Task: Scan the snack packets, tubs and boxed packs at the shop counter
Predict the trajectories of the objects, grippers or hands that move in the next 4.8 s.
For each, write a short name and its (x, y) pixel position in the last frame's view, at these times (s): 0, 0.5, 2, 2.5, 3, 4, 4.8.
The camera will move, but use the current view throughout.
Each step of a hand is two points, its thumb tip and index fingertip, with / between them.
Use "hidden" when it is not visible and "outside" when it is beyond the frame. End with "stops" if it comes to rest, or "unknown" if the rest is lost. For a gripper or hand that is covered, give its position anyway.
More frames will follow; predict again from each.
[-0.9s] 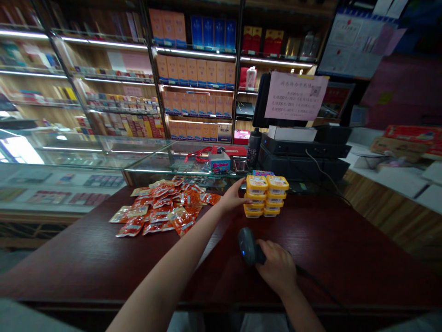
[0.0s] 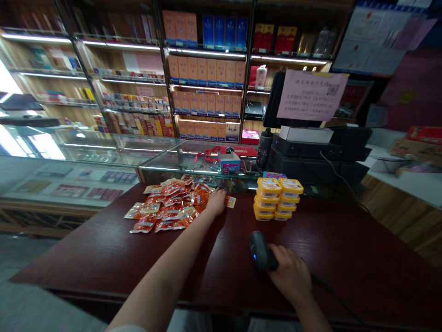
handheld barcode scanner: (260, 251) (260, 251) (246, 232) (249, 239) (252, 239) (252, 242) (248, 241)
orange snack packet: (229, 201) hidden (214, 209) (224, 214) (234, 214) (238, 199) (238, 199)
left hand: (222, 201)/(228, 194) (223, 198)/(227, 198) (221, 215)/(215, 204) (223, 216)/(220, 209) (232, 218)/(235, 216) (218, 201)/(222, 198) (208, 200)/(208, 197)
right hand: (273, 262)/(267, 250) (275, 263)/(267, 250) (241, 247)/(244, 237) (260, 253)/(257, 244) (263, 252)/(259, 241) (262, 252)/(259, 243) (258, 253)/(255, 247)

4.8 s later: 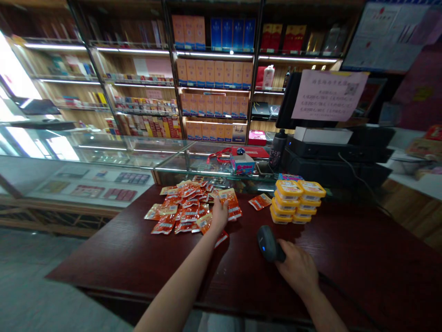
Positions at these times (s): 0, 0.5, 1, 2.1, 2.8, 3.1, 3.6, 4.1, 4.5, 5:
handheld barcode scanner: (269, 243) (260, 218) (262, 218) (265, 222) (263, 223) (262, 223) (260, 225) (258, 229) (257, 229) (260, 225)
orange snack packet: (230, 203) (228, 207) (229, 206) (263, 197) (266, 201) stops
orange snack packet: hidden hidden hidden (220, 196) (222, 193) (223, 189) (220, 193) (224, 196) (225, 192) (245, 202)
left hand: (226, 201)/(224, 198) (231, 213)/(225, 206) (232, 213)/(225, 207) (253, 200)/(256, 200) (221, 199)/(222, 193) (225, 191)/(227, 190) (224, 198)/(222, 196) (224, 201)/(223, 199) (227, 200)/(226, 202) (241, 204)/(242, 204)
right hand: (281, 255)/(276, 249) (253, 231)/(258, 232) (256, 229)/(257, 223) (269, 229)/(270, 221) (268, 229)/(267, 223) (267, 231)/(266, 222) (264, 234)/(262, 223) (263, 239)/(261, 230) (263, 238)/(263, 232) (264, 233)/(265, 226)

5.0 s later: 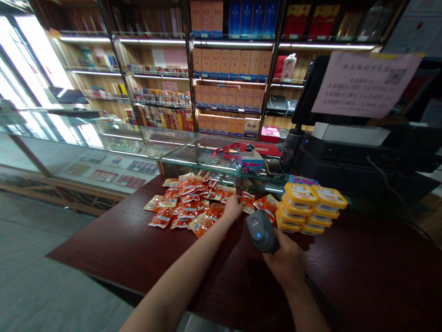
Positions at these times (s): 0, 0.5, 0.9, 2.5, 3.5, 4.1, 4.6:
orange snack packet: (227, 194) (227, 194) (230, 193) hidden (244, 198) stops
left hand: (243, 203)/(245, 204) (246, 202)/(250, 198) (235, 199)/(226, 193) unknown
right hand: (265, 241)/(267, 233) (265, 241)/(266, 231) (266, 242)/(266, 232) (262, 247)/(261, 236) (265, 243)/(264, 237) (264, 245)/(263, 238) (261, 246)/(260, 237)

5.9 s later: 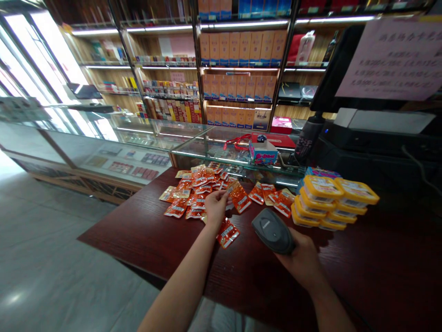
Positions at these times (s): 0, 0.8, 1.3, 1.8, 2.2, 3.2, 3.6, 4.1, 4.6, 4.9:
handheld barcode scanner: (273, 231) (271, 226) (272, 226) (272, 227) (272, 227) (271, 231) (271, 230) (275, 225) (277, 222) (279, 221)
orange snack packet: (238, 196) (255, 188) (260, 192) stops
orange snack packet: (227, 233) (227, 233) (227, 233) (225, 234) (229, 206) (232, 196) (231, 197) (242, 206) (250, 208) (263, 212)
left hand: (230, 191)/(230, 193) (248, 184)/(249, 181) (248, 189)/(252, 185) (217, 229)/(231, 219) (229, 211)/(228, 205) (231, 196)/(227, 192) (231, 197)/(228, 192) (239, 202)/(235, 197) (245, 210)/(243, 208) (258, 218)/(259, 218)
right hand: (275, 246)/(272, 235) (279, 238)/(277, 229) (278, 238)/(276, 230) (278, 240)/(276, 232) (277, 240)/(276, 231) (274, 244)/(273, 236) (275, 244)/(274, 235) (279, 238)/(280, 228) (279, 235)/(281, 223) (281, 234)/(283, 226)

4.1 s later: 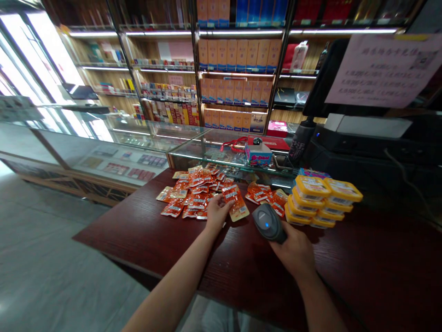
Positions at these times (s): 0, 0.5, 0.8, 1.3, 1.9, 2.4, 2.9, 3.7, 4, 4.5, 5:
handheld barcode scanner: (269, 223) (271, 221) (272, 220) (270, 221) (266, 224) (263, 224) (259, 226) (250, 231) (248, 235) (251, 239) (252, 238)
orange snack packet: (235, 203) (244, 205) (255, 209) (251, 209) stops
orange snack packet: hidden hidden hidden hidden (179, 179) (190, 169) (225, 201) (226, 202) (223, 199) (246, 189) (268, 190)
left hand: (235, 202)/(231, 197) (240, 210)/(239, 208) (253, 218)/(253, 218) (237, 203)/(239, 199) (199, 181)/(187, 181) (199, 178)/(195, 174) (230, 210)/(229, 202) (230, 212)/(230, 204) (227, 209)/(227, 202) (244, 195)/(241, 197) (267, 185)/(267, 186)

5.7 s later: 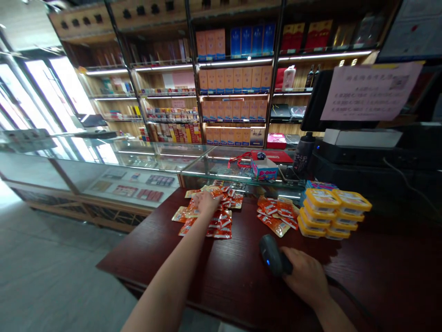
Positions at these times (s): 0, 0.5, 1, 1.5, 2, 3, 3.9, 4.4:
handheld barcode scanner: (273, 255) (272, 255) (277, 238) (267, 237) (268, 254) (270, 254) stops
orange snack packet: (211, 196) (213, 189) (236, 213) (237, 215) (238, 212) hidden (267, 205) (267, 205)
orange snack packet: hidden hidden hidden hidden hidden (216, 197) (210, 197) (237, 212)
left hand: (222, 196)/(209, 194) (217, 194)/(212, 192) (242, 222)/(238, 215) (242, 223)/(239, 219) (240, 221)/(238, 215) unknown
right hand: (289, 268)/(279, 255) (289, 268)/(279, 254) (273, 254)/(270, 239) (259, 254)/(259, 238) (282, 269)/(277, 256) (286, 268)/(278, 253) stops

